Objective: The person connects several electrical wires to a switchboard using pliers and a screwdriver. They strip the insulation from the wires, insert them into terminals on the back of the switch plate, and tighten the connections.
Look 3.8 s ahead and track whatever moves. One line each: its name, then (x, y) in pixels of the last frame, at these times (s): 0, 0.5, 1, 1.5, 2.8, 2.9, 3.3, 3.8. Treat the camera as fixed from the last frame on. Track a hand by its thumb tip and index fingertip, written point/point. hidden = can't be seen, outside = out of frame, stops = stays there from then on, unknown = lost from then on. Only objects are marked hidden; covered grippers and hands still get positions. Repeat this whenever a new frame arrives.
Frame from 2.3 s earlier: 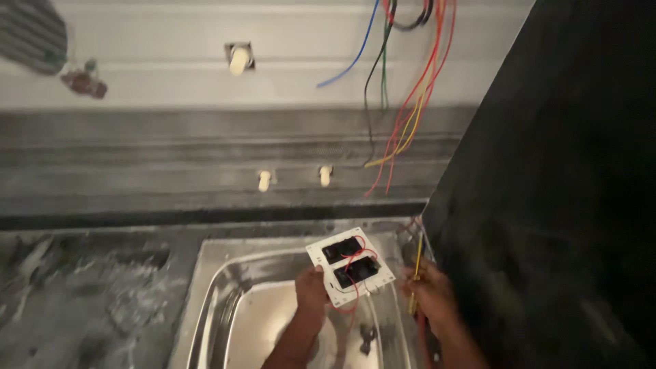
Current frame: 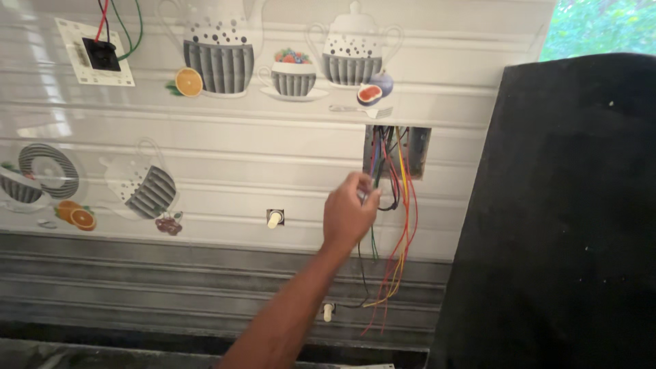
red-handled pliers: hidden hidden hidden (389, 330) (445, 284) (439, 295) (433, 354) hidden
long black wire: (362, 261) (362, 261) (344, 258) (346, 241) (398, 240) (397, 256) (366, 261) (359, 256)
blue wire: (373, 164) (383, 180) (355, 188) (354, 182) (378, 171) (381, 191) (374, 213) (374, 213)
left hand: (378, 192)/(367, 184) (383, 193)/(381, 184) (364, 194)/(357, 194) (364, 188)/(363, 198) (358, 209)/(378, 184) (384, 236)/(396, 221) (378, 329)/(383, 322) (395, 322)/(381, 321)

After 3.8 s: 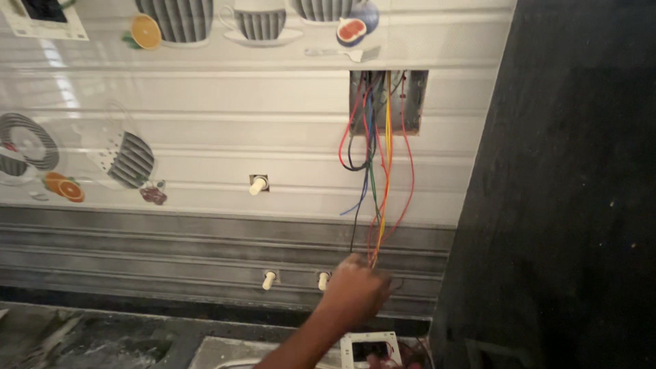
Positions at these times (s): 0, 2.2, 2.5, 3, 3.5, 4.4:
red-handled pliers: hidden hidden hidden (418, 346) (398, 342) (398, 351)
long black wire: (356, 223) (405, 222) (403, 228) (355, 226) (345, 235) (349, 239)
blue wire: (367, 174) (367, 146) (364, 152) (368, 178) stops
left hand: (391, 292)/(376, 291) (379, 162)/(375, 160) (371, 173)/(363, 164) (370, 321)/(368, 309) (372, 313)/(375, 302) (367, 323)/(376, 314)
right hand: (379, 336)/(384, 333) (430, 316)/(436, 312) (418, 317)/(424, 314) (384, 333)/(389, 332) (377, 342)/(383, 338) outside/(392, 360)

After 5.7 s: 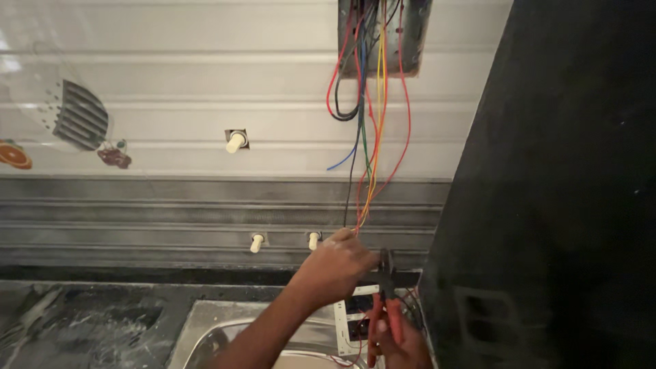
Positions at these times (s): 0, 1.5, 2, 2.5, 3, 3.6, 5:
red-handled pliers: (387, 299) (380, 263) (364, 262) (381, 275) (370, 270) (388, 285) (391, 252)
long black wire: (350, 184) (344, 164) (341, 165) (348, 165) (340, 160) (341, 159) (349, 163)
left hand: (361, 268)/(366, 264) (356, 231)/(360, 232) (358, 228)/(359, 228) (370, 234)/(369, 234) (357, 227)/(365, 227) (365, 222)/(371, 221) (382, 230)/(368, 225)
right hand: (383, 319)/(378, 302) (376, 282)/(369, 279) (373, 284)/(367, 273) (369, 283)/(367, 279) (370, 277)/(357, 284) (397, 290)/(380, 287) (394, 268)/(396, 276)

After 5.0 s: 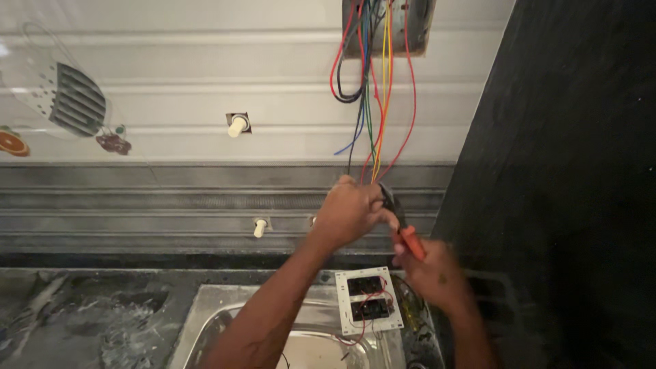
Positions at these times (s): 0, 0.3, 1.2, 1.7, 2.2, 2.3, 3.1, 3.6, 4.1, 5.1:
yellow screwdriver: (409, 305) (409, 305) (409, 305) (409, 305) hidden hidden hidden (424, 224) (381, 231) (412, 227)
red-handled pliers: (404, 230) (405, 226) (394, 329) (390, 333) (386, 292) (386, 294) (386, 311) stops
long black wire: (353, 146) (357, 145) (357, 156) (356, 154) (356, 156) (356, 157) (356, 161) (357, 165) (353, 165) (360, 161)
left hand: (387, 212)/(373, 208) (387, 199)/(377, 203) (397, 201)/(385, 206) (394, 202)/(379, 209) (393, 204)/(379, 209) (393, 205)/(378, 211) (392, 205)/(379, 209) (381, 212)/(381, 202) (371, 209)/(369, 203) (374, 213)/(375, 208)
right hand: (398, 250)/(400, 258) (393, 243)/(393, 263) (390, 358)/(396, 356) outside/(413, 345) (388, 323)/(402, 307) (395, 311)/(405, 305) (399, 304)/(409, 305) (393, 229)/(406, 213) (379, 217)/(383, 212) (392, 222)/(388, 230)

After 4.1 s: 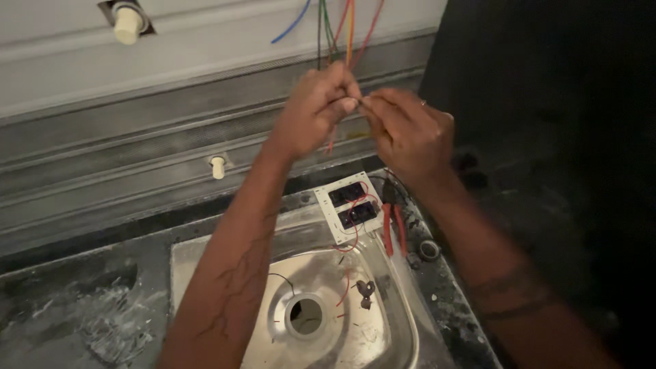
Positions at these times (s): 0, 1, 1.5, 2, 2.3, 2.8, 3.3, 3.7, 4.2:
yellow screwdriver: (377, 125) (403, 111) (398, 124) (392, 139) (414, 123) (416, 114) (428, 104) (413, 109) (429, 122)
long black wire: (319, 46) (321, 39) (322, 39) (321, 39) (320, 39) (320, 38) (327, 36) (332, 37) (342, 60)
left hand: (352, 103)/(347, 96) (353, 109)/(354, 101) (352, 110)/(354, 103) (352, 109)/(352, 101) (352, 109)/(353, 102) (351, 107)/(353, 99) (354, 106)/(356, 102) (363, 98)/(360, 87) (342, 198)/(334, 209)
right hand: (366, 109)/(370, 102) (375, 114)/(372, 124) (376, 120)/(374, 118) (372, 117)/(376, 109) (374, 121)/(372, 125) (377, 110)/(374, 106) (379, 114)/(375, 108) (380, 107)/(379, 108) (409, 113)/(388, 126)

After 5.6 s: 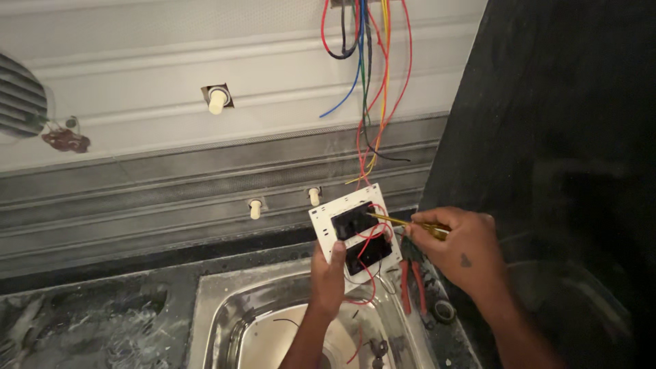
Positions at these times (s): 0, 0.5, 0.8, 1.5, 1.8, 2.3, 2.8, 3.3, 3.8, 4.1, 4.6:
white switch plate with black modules: (356, 234) (360, 223) (370, 225) (362, 223) (361, 222) (361, 222) (357, 229) (339, 212) (345, 206) stops
yellow screwdriver: (412, 224) (418, 225) (431, 234) (430, 231) (429, 232) (424, 230) (448, 156) (380, 146) (388, 130) (392, 129) (406, 136)
long black wire: (366, 128) (366, 128) (366, 128) (366, 128) (366, 128) (366, 128) (366, 128) (373, 92) (393, 71) (397, 77) (397, 86)
left hand: (340, 242)/(340, 232) (347, 234)/(345, 222) (356, 236)/(351, 224) (352, 235)/(346, 234) (350, 237)/(345, 236) (350, 236)/(347, 235) (336, 234)/(338, 221) (326, 232)/(324, 219) (335, 228)/(332, 226) (336, 231)/(333, 220) (338, 232)/(333, 218)
right hand: (410, 228)/(416, 215) (415, 225)/(420, 217) (428, 237)/(432, 225) (429, 233)/(434, 220) (430, 233)/(432, 231) (424, 235)/(426, 233) (427, 183)/(434, 179) (368, 170)/(375, 165) (364, 149)/(377, 166) (368, 144)/(377, 163) (377, 149)/(378, 167)

